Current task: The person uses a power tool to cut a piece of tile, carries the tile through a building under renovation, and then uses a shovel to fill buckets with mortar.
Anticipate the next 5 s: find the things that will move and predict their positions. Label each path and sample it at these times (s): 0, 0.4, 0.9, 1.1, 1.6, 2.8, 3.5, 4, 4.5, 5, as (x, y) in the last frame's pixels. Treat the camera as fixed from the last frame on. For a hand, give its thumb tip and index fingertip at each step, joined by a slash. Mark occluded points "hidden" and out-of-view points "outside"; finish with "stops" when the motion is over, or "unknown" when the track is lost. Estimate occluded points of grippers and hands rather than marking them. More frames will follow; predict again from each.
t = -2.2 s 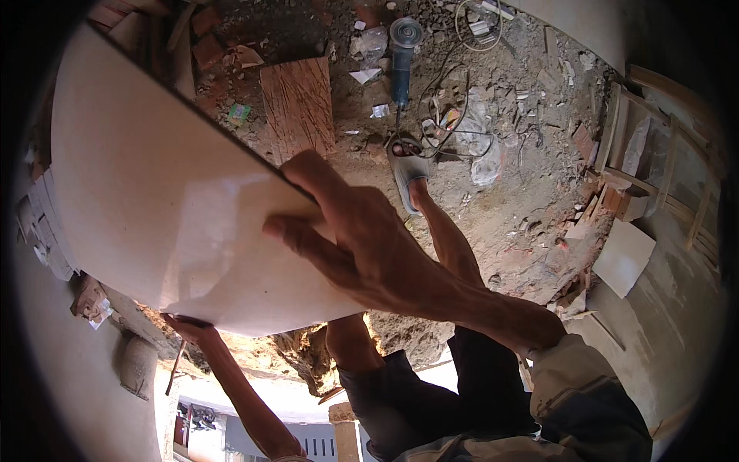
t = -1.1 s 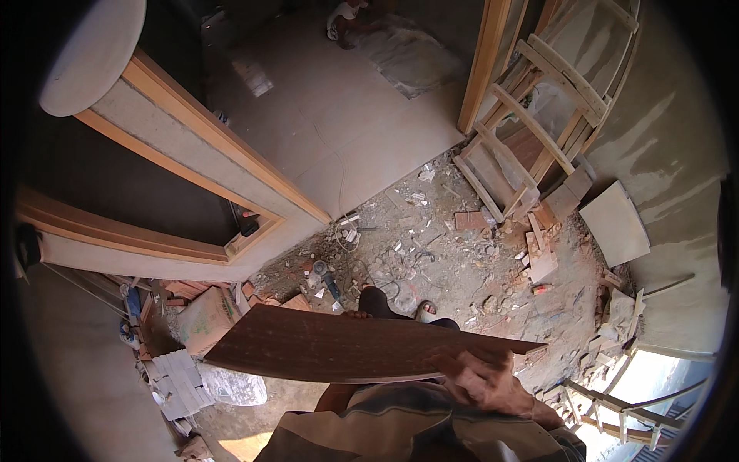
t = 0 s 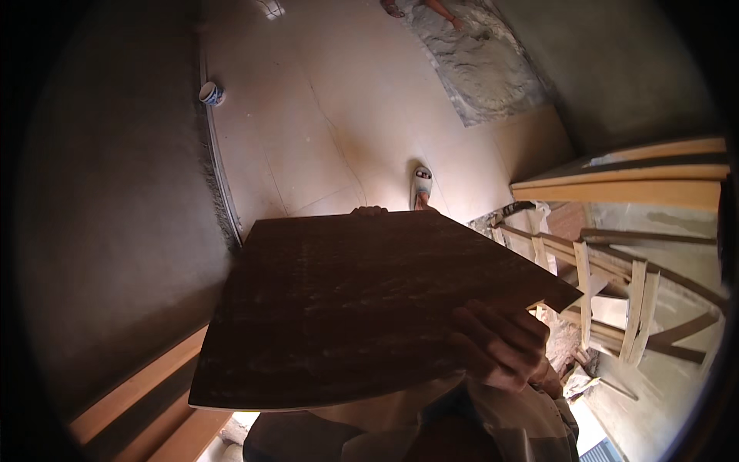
large cream ceramic tile with a notch: (364, 306) (301, 156) (258, 16) outside outside outside outside outside outside outside
left hand: (365, 213)/(375, 208) (308, 139)/(318, 131) (247, 81)/(254, 72) (237, 58)/(243, 49) (219, 29)/(222, 21) outside outside outside outside outside
right hand: (453, 345)/(457, 336) (290, 37)/(266, 23) outside outside outside outside outside outside unknown

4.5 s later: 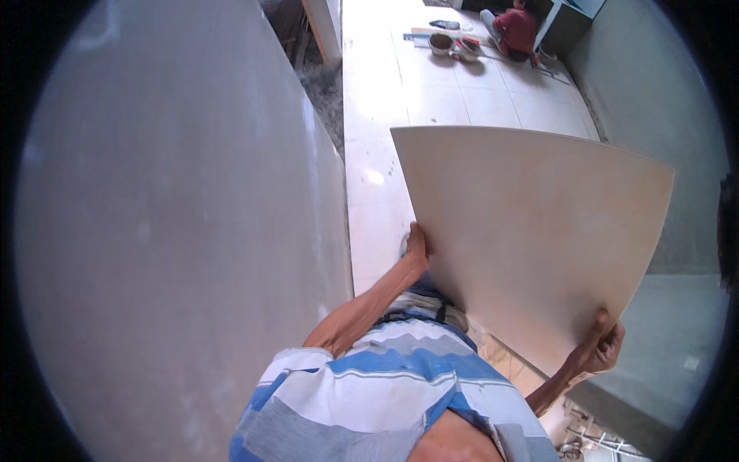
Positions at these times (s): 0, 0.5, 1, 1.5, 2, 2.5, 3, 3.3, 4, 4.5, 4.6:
large cream ceramic tile with a notch: (531, 231) (425, 85) (374, 22) outside outside outside outside (455, 2) (460, 9) (467, 6) (471, 13)
left hand: (420, 217)/(436, 215) (397, 116)/(409, 115) (376, 42)/(383, 42) outside outside outside outside outside outside outside outside/(440, 2)
right hand: (604, 310)/(606, 308) (475, 52)/(486, 42) outside outside outside outside (488, 6)/(489, 13) (493, 8)/(493, 15) (496, 11)/(498, 16) (447, 12)/(454, 16) (430, 16)/(439, 22)

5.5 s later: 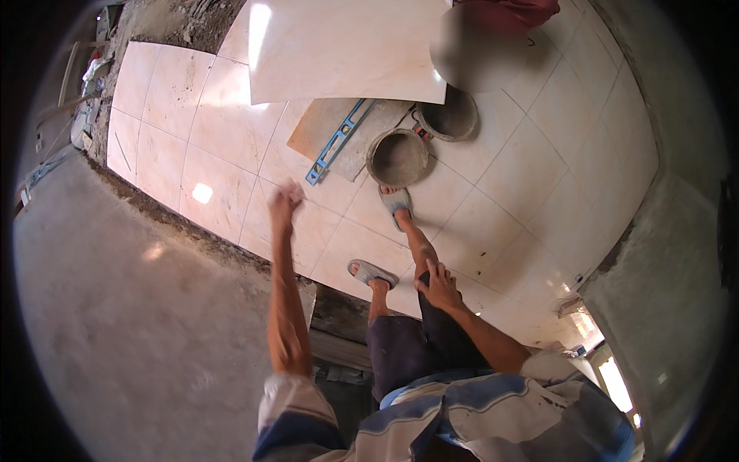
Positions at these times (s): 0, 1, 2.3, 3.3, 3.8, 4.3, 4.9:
mortar-stained bucket: (398, 158) (396, 163) (374, 412) (550, 354) (585, 345) (571, 378) (594, 359)
mortar-stained bucket: (448, 114) (458, 140) (488, 424) (544, 429) (566, 412) (581, 404) (596, 397)
left hand: (285, 186)/(292, 183) (366, 174)/(358, 172) (315, 352)/(299, 347) (526, 336)/(539, 325) (582, 341)/(582, 334) (559, 364)/(559, 360) (588, 351)/(590, 347)
right hand: (419, 281)/(432, 254) (454, 176)/(460, 171) (452, 389)/(448, 385) (515, 416)/(514, 415) (548, 411)/(546, 409) (563, 402)/(563, 401) (580, 391)/(579, 390)

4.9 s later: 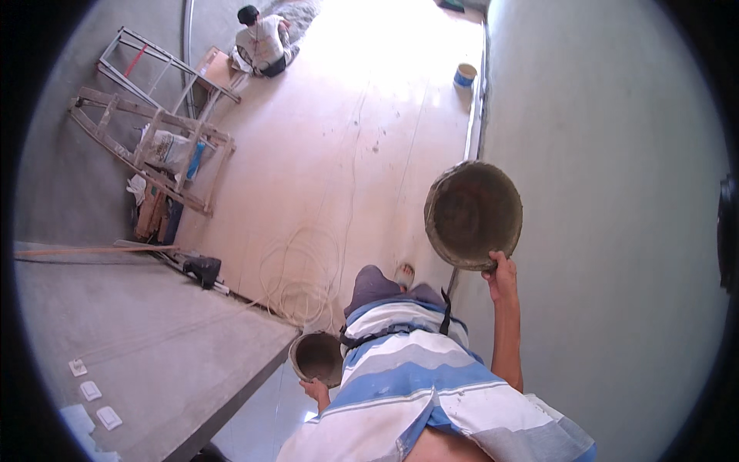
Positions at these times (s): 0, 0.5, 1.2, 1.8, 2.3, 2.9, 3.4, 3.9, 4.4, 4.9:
mortar-stained bucket: (318, 359) (308, 223) (322, 69) (336, 23) outside outside outside outside outside outside
mortar-stained bucket: (473, 216) (467, 97) outside outside outside outside outside outside outside outside
left hand: (312, 382)/(303, 383) (300, 233)/(290, 242) (311, 68)/(299, 79) (313, 5)/(304, 10) outside outside outside outside outside outside
right hand: (490, 251)/(488, 253) (478, 118)/(479, 120) outside outside outside outside outside outside outside outside

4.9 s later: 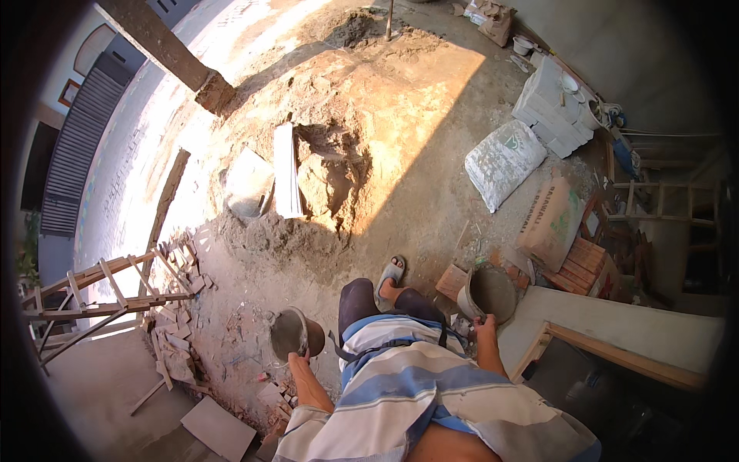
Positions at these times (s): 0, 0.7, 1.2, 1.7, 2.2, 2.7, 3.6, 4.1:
mortar-stained bucket: (296, 335) (312, 166) (374, 83) (416, 93) (404, 24) (465, 55) (385, 83) (377, 86)
mortar-stained bucket: (488, 295) (506, 215) (536, 155) (538, 61) (526, 16) outside (410, 55) (410, 56)
left hand: (285, 346)/(293, 346) (308, 180)/(311, 189) (372, 91)/(378, 101) (428, 102)/(423, 104) (414, 31)/(413, 35) (475, 59)/(473, 64) (395, 85)/(393, 86) (409, 72)/(415, 82)
right hand: (489, 313)/(486, 313) (506, 219)/(503, 222) (526, 166)/(526, 168) (544, 76)/(543, 79) (537, 28)/(537, 30) outside (417, 52)/(417, 52) (400, 44)/(393, 45)

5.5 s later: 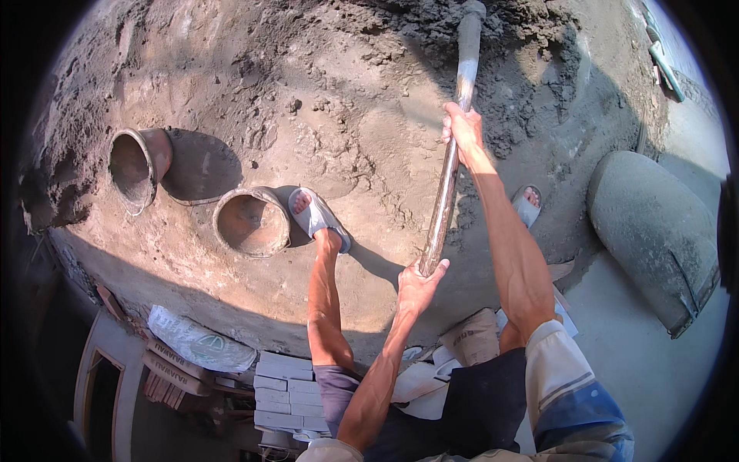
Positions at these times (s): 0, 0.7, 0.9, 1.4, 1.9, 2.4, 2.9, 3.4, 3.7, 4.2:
wooden-handled hoe: (455, 139) (487, 155) (456, 221) (555, 136) (471, 259) (487, 221) (478, 146) (436, 178) (410, 139) (407, 89)
left hand: (445, 259)/(433, 262) (457, 275)/(440, 277) (430, 343)/(421, 342) (519, 233)/(499, 234) (435, 377)/(425, 374) (454, 332)/(437, 334) (469, 209)/(451, 195) (445, 167)/(439, 182) (433, 135)/(430, 154) (387, 39)/(387, 54)
right hand: (443, 104)/(450, 109) (481, 127)/(482, 137) (449, 218)/(451, 223) (551, 88)/(548, 99) (459, 253)/(461, 256) (483, 197)/(485, 203) (451, 214)/(461, 190) (451, 320)/(456, 310) (454, 286)/(457, 274) (446, 216)/(453, 208)

